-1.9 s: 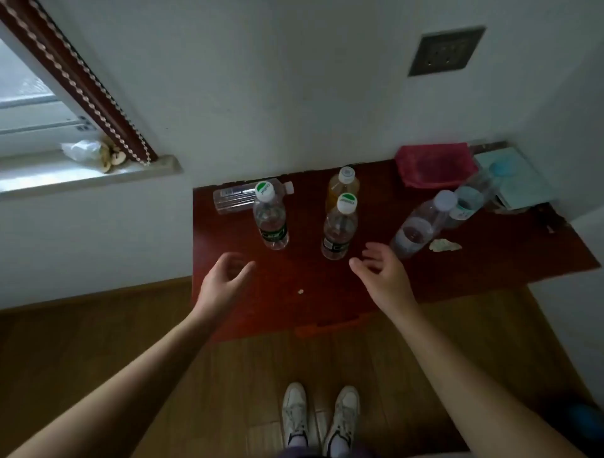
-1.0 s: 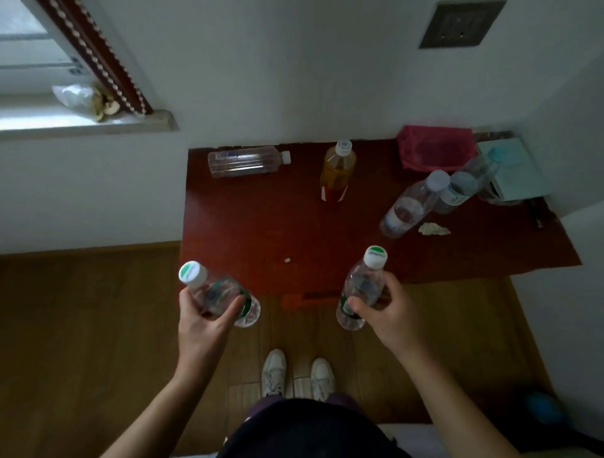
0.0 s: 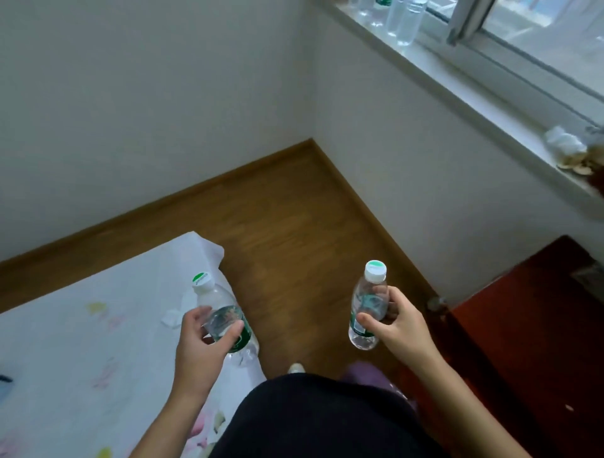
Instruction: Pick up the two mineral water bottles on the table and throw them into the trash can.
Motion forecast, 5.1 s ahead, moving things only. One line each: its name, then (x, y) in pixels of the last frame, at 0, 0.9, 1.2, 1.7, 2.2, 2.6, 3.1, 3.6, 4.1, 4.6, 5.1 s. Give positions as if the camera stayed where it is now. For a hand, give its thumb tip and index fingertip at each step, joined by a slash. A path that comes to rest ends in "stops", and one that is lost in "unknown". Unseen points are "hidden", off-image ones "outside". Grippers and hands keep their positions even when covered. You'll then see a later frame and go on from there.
green-label water bottle: (225, 318) (207, 179) (180, 153) (132, 100) (76, 117) (1, 162) outside outside outside outside outside
green-label water bottle: (368, 307) (303, 130) (257, 96) (206, 60) (83, 68) (6, 102) outside outside outside outside outside
left hand: (241, 323)/(216, 307) (220, 174)/(196, 172) (190, 146)/(170, 147) (142, 93)/(122, 95) (83, 109)/(62, 113) (3, 148)/outside outside outside outside outside outside
right hand: (356, 317)/(367, 294) (297, 133)/(300, 124) (252, 101)/(255, 93) (201, 58)/(209, 63) (84, 70)/(75, 69) (6, 102)/outside outside outside outside outside outside

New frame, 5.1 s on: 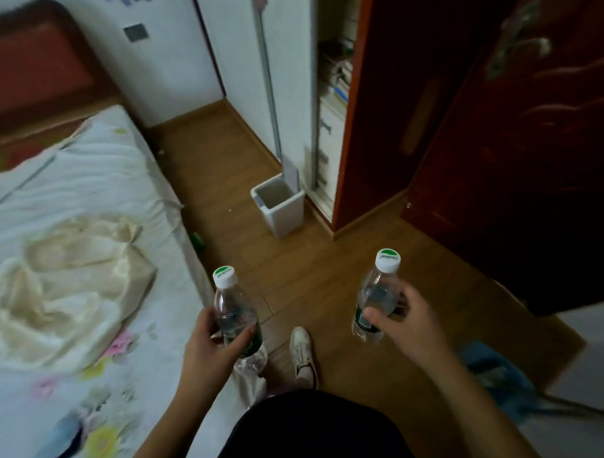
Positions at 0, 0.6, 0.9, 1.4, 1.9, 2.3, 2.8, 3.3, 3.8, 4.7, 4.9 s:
green-label water bottle: (239, 321) (221, 193) (212, 162) (212, 100) (222, 108) (227, 137) (240, 163) (258, 168) (267, 182) hidden hidden
green-label water bottle: (377, 297) (328, 202) (302, 163) (272, 120) (269, 134) (268, 160) (275, 187) (271, 196) (271, 196) hidden hidden
left hand: (254, 330)/(237, 309) (233, 198)/(219, 186) (221, 160)/(209, 159) (220, 102)/(210, 98) (226, 110)/(224, 105) (229, 142)/(229, 134) (242, 167)/(241, 161) (259, 173)/(259, 165) (269, 186)/(269, 180) (245, 163)/(245, 168) (255, 153)/(254, 158)
right hand: (364, 309)/(381, 277) (315, 207)/(328, 188) (291, 163)/(303, 151) (262, 117)/(269, 112) (258, 130)/(272, 127) (259, 156)/(273, 156) (267, 185)/(280, 182) (270, 203)/(277, 205) (271, 212)/(274, 211) (278, 195)/(279, 200) (280, 198)/(282, 201)

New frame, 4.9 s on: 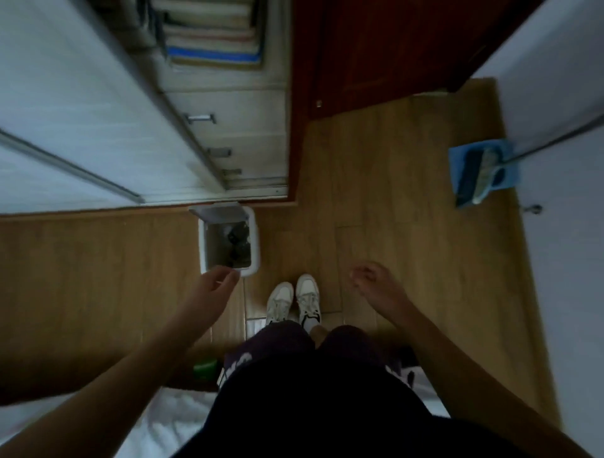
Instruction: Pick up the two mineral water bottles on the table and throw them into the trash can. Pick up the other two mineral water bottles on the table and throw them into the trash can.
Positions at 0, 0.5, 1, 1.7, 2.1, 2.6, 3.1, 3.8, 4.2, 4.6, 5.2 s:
left hand: (235, 271)/(242, 277) (382, 249)/(369, 256) (491, 244)/(477, 250) outside outside outside outside outside outside outside outside
right hand: (350, 274)/(348, 273) (488, 378)/(480, 379) (601, 428)/(587, 422) outside outside outside outside outside outside outside outside

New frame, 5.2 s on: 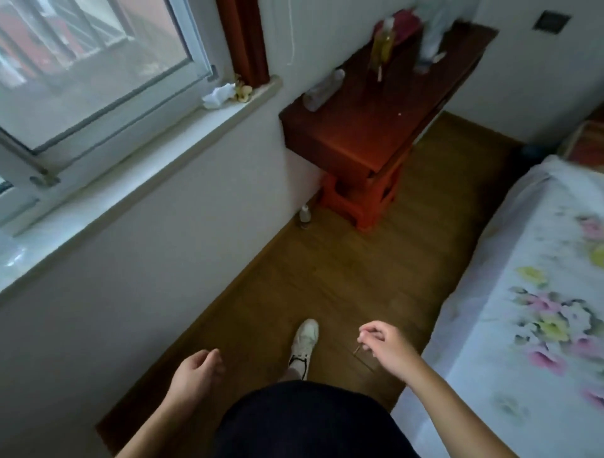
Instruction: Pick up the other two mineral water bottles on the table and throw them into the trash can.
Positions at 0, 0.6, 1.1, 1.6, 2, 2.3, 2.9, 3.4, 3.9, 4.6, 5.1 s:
water bottle with pale lavender cap: (430, 43) (430, 43) (430, 43) (430, 43) (430, 43) (430, 43) (430, 43) (427, 45) (417, 37) (517, 132) (573, 225)
water bottle with turquoise cap: (437, 19) (437, 19) (437, 19) (437, 19) (437, 19) (437, 19) (437, 19) (436, 18) (435, 17) (481, 81) (491, 152)
left hand: (218, 353)/(222, 371) (351, 217)/(347, 229) (387, 191)/(385, 201) (425, 161)/(426, 169) (475, 100)/(474, 110) (462, 79)/(466, 85) (441, 50)/(427, 54) (446, 34)/(423, 35) (434, 27)/(419, 25) (520, 114)/(521, 126) (573, 204)/(582, 226)
right hand: (360, 332)/(356, 332) (458, 330)/(450, 328) (520, 250)/(513, 253) (549, 173)/(544, 175) (584, 159)/(576, 162) (562, 115)/(559, 117) (477, 21)/(470, 25) (442, 14)/(439, 8) (441, 9)/(439, 8) (499, 71)/(478, 74) (510, 145)/(491, 148)

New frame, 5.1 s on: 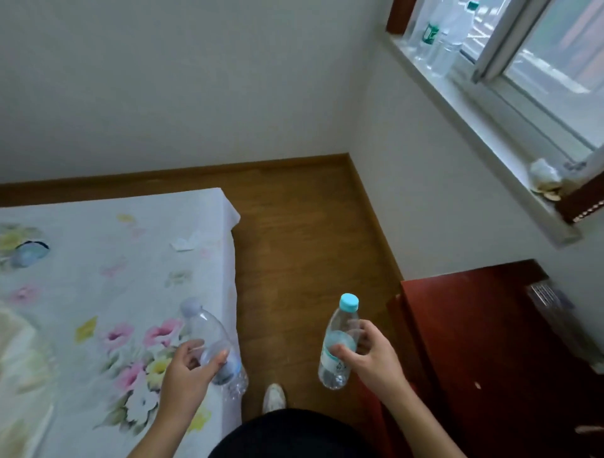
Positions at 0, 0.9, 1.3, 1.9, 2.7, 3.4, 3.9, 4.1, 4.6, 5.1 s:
water bottle with pale lavender cap: (215, 348) (223, 192) (204, 165) (201, 82) (136, 104) (36, 81) outside outside outside outside
water bottle with turquoise cap: (340, 343) (327, 181) (289, 132) (285, 93) (167, 63) (101, 64) outside outside outside outside
left hand: (229, 352)/(209, 346) (233, 192)/(218, 190) (213, 163)/(199, 164) (209, 81)/(198, 81) (141, 97)/(129, 106) (42, 73)/(32, 84) outside outside outside outside
right hand: (331, 348)/(343, 329) (321, 175)/(328, 166) (284, 124)/(288, 120) (279, 87)/(284, 86) (163, 55)/(161, 57) (92, 56)/(97, 62) outside outside outside outside

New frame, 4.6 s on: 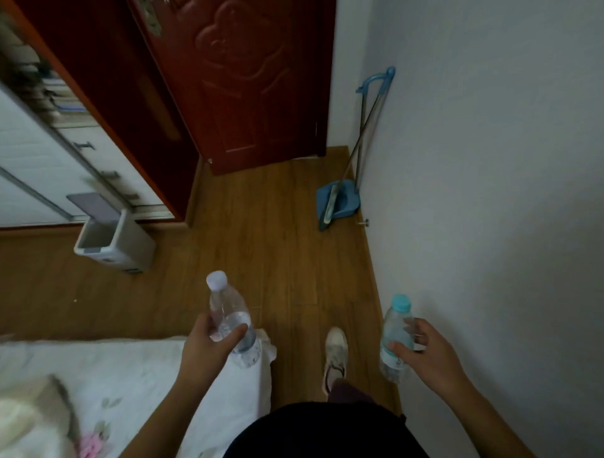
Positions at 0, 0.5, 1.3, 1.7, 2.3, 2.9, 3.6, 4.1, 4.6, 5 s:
water bottle with pale lavender cap: (233, 320) (203, 263) (113, 217) (68, 219) outside (25, 219) (97, 239) (91, 238) stops
water bottle with turquoise cap: (396, 339) (312, 207) (198, 147) (137, 148) (34, 161) (55, 195) (97, 210) (77, 208) (81, 215) (98, 229)
left hand: (244, 327)/(228, 319) (215, 250)/(198, 253) (114, 196)/(103, 205) (65, 197)/(55, 208) outside (15, 205)/(12, 213) (92, 231)/(84, 233) (79, 237)/(83, 244) (66, 251)/(70, 257) (68, 251)/(71, 256)
right hand: (386, 344)/(399, 324) (304, 212)/(311, 202) (186, 142)/(203, 147) (128, 150)/(137, 146) (29, 164)/(33, 160) (47, 197)/(60, 191) (91, 213)/(102, 206) (74, 212)/(80, 201) (77, 217)/(85, 207) (94, 233)/(101, 227)

